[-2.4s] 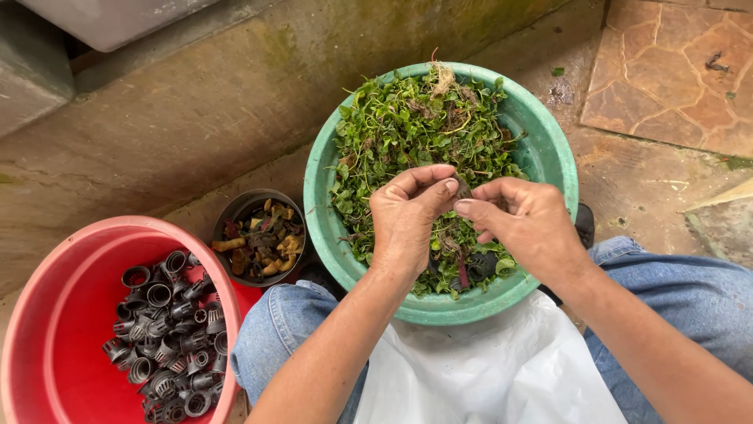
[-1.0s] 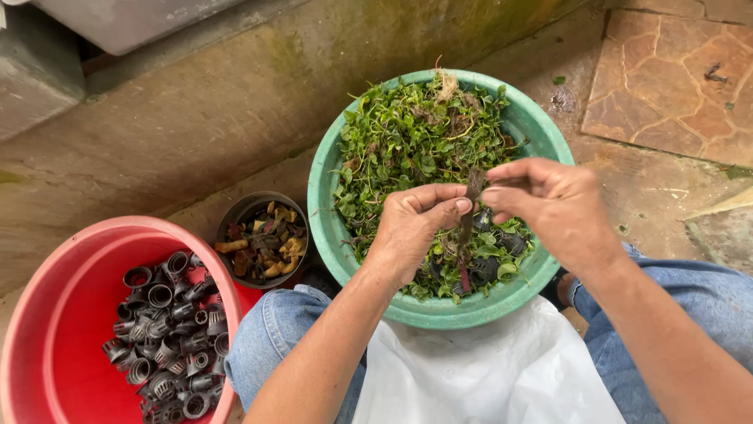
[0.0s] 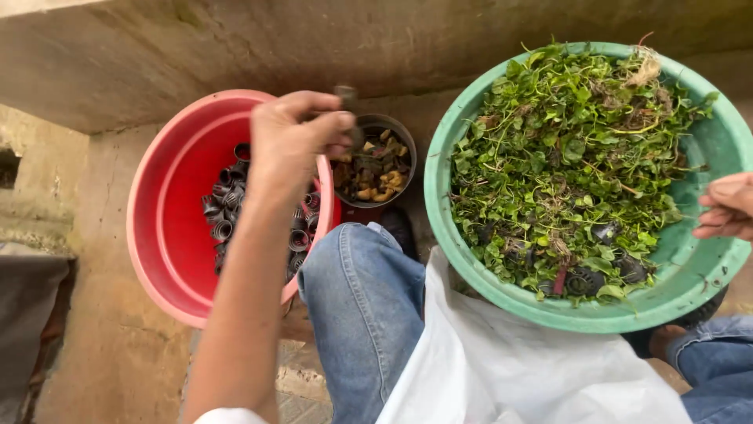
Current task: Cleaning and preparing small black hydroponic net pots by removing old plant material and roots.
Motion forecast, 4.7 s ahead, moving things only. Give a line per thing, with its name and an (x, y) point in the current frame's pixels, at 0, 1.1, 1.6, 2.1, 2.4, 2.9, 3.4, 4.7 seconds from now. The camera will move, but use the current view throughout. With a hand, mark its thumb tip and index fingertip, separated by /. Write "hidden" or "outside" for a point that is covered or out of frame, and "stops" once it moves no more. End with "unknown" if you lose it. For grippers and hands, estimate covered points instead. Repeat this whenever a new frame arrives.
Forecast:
black plastic net pot: (605, 233) (605, 233) (605, 233) (599, 228) (634, 242) (649, 228) (673, 228) (693, 176)
left hand: (350, 116)/(348, 104) (477, 109)/(467, 94) (512, 126)/(498, 109) (526, 140)/(511, 123) (537, 148)/(525, 130) (580, 215)/(568, 185) (611, 231)/(629, 191) (576, 131)/(562, 111)
right hand: (721, 187)/(714, 195) (612, 203)/(605, 195) (619, 229)/(622, 225) (598, 248)/(611, 228) (635, 261)/(644, 236) (647, 243)/(641, 235) (644, 256)/(645, 231) (664, 193)/(670, 164)

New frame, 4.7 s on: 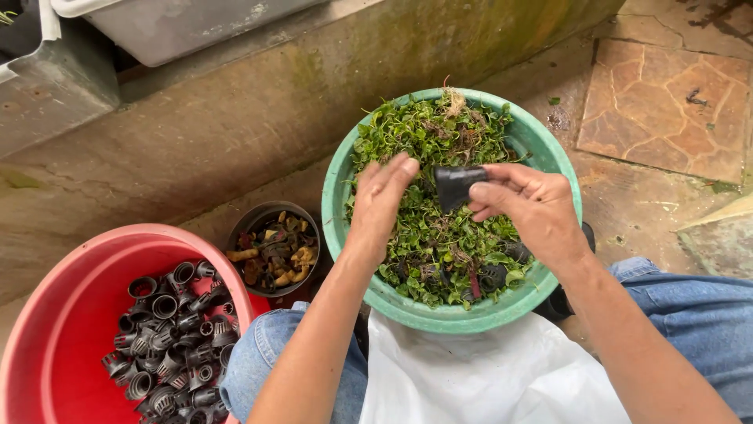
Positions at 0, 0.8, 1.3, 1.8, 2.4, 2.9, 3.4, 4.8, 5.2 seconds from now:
black plastic net pot: (459, 187) (458, 198) (464, 206) (463, 208) (474, 219) (474, 218) (486, 215) hidden hidden
left hand: (407, 167)/(397, 154) (451, 227)/(452, 174) (446, 240)/(463, 172) (452, 240)/(461, 186) (453, 193)/(469, 222) (455, 193)/(467, 224) (437, 176)/(459, 220) (367, 228)/(371, 203) (396, 229)/(395, 221)
right hand: (481, 191)/(477, 169) (526, 180)/(536, 178) (490, 215)/(490, 198) (574, 164)/(578, 180) (498, 237)/(487, 198) (496, 209)/(499, 192) (516, 207)/(504, 181) (470, 241)/(460, 236) (477, 248)/(474, 242)

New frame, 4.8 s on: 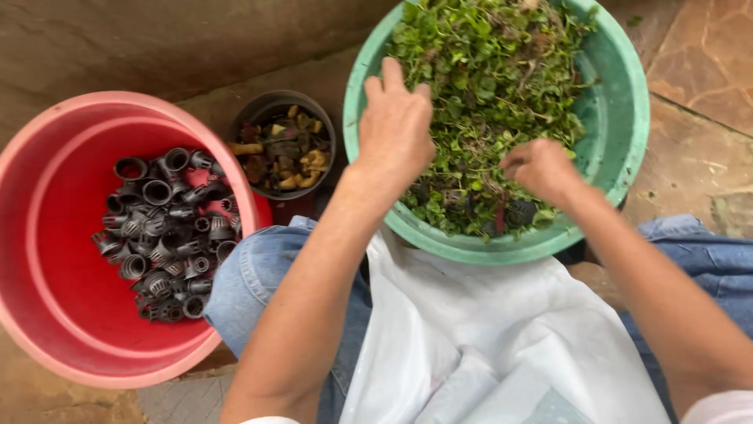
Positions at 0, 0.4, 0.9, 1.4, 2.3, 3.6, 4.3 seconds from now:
olive green wick strip: hidden (500, 178) (544, 144) (560, 146) (546, 145) (592, 113) (573, 115)
maroon wick strip: (500, 217) (500, 217) (522, 187) hidden hidden hidden hidden
left hand: (406, 138)/(418, 106) (439, 145)/(439, 135) (512, 170)/(510, 173) (500, 206)/(526, 192) (536, 108)/(547, 115) (592, 95)/(596, 120) (576, 104)/(588, 119)
right hand: (511, 175)/(501, 167) (518, 185)/(516, 178) (571, 154)/(572, 151) (584, 160)/(577, 148) (556, 179)/(553, 192) (636, 71)/(646, 21) (716, 5)/(684, 24)

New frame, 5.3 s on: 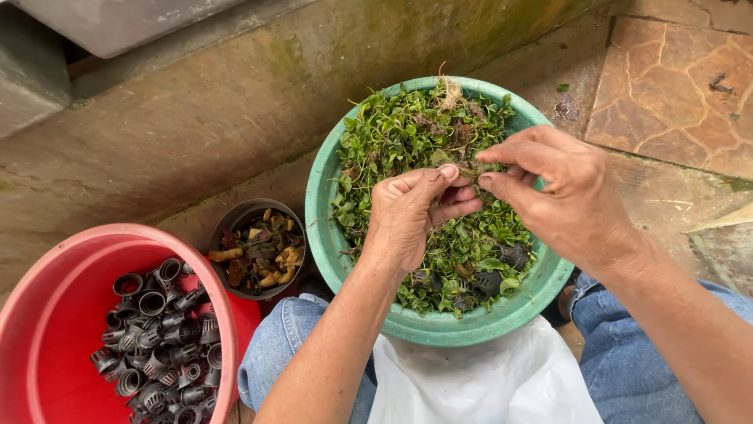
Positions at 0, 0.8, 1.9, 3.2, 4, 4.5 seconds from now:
olive green wick strip: (461, 172) (426, 155) (447, 164) (470, 210) (471, 204) (463, 177)
left hand: (447, 169)/(462, 176) (416, 155)/(429, 156) (428, 158)/(441, 164) (473, 200)/(475, 182) (468, 192)/(473, 188) (452, 182)/(457, 167)
right hand: (487, 183)/(489, 165) (514, 166)/(519, 161) (546, 156)/(533, 154) (512, 152)/(513, 165) (540, 137)/(539, 145) (474, 201)/(484, 189)

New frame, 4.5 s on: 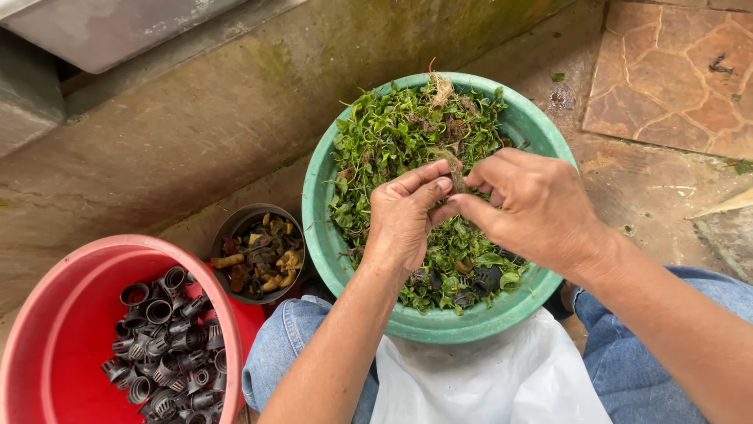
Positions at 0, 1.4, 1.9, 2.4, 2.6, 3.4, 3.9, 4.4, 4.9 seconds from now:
olive green wick strip: (454, 174) (442, 177) (445, 177) (380, 151) (435, 158) hidden hidden hidden (366, 197)
maroon wick strip: hidden hidden hidden (457, 145) (453, 142) (432, 161) (422, 160) (389, 159) (390, 163)
left hand: (444, 180)/(449, 165) (429, 164)/(433, 165) (432, 166)/(441, 165) (384, 155)/(387, 151) (440, 175)/(447, 170) (438, 169)/(436, 167) (407, 154)/(411, 157) (368, 146)/(374, 148) (371, 155)/(371, 149)
right hand: (465, 198)/(475, 185) (456, 179)/(459, 179) (513, 168)/(489, 133) (490, 165)/(482, 178) (483, 160)/(465, 175) (462, 191)/(469, 176) (476, 185)/(474, 180) (478, 204)/(473, 210) (523, 152)/(492, 141)

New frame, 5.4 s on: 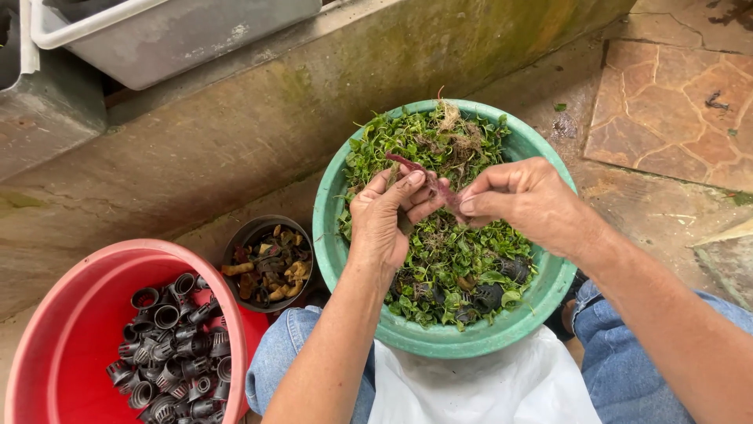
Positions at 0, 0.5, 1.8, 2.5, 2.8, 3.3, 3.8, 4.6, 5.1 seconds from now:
olive green wick strip: (398, 198) hidden (441, 200) (439, 196) (410, 182) (427, 196) (417, 192) (420, 185) (391, 180)
maroon wick strip: (431, 180) (470, 196) (465, 210) (466, 211) (452, 199) (460, 198) (456, 188) (459, 186) (423, 173)
left hand: (415, 174)/(414, 168) (409, 172)/(416, 172) (461, 207)/(467, 205) (464, 196)/(467, 195) (434, 179)/(437, 174) (461, 198)/(457, 192) (447, 191)/(441, 190) (443, 184)/(443, 180) (411, 173)/(409, 170)
right hand: (465, 207)/(460, 207) (495, 191)/(481, 190) (486, 203)/(474, 196) (491, 191)/(482, 193) (521, 172)/(509, 175) (477, 191)/(472, 190) (510, 159)/(503, 166) (482, 188)/(481, 180) (476, 216)/(467, 229)

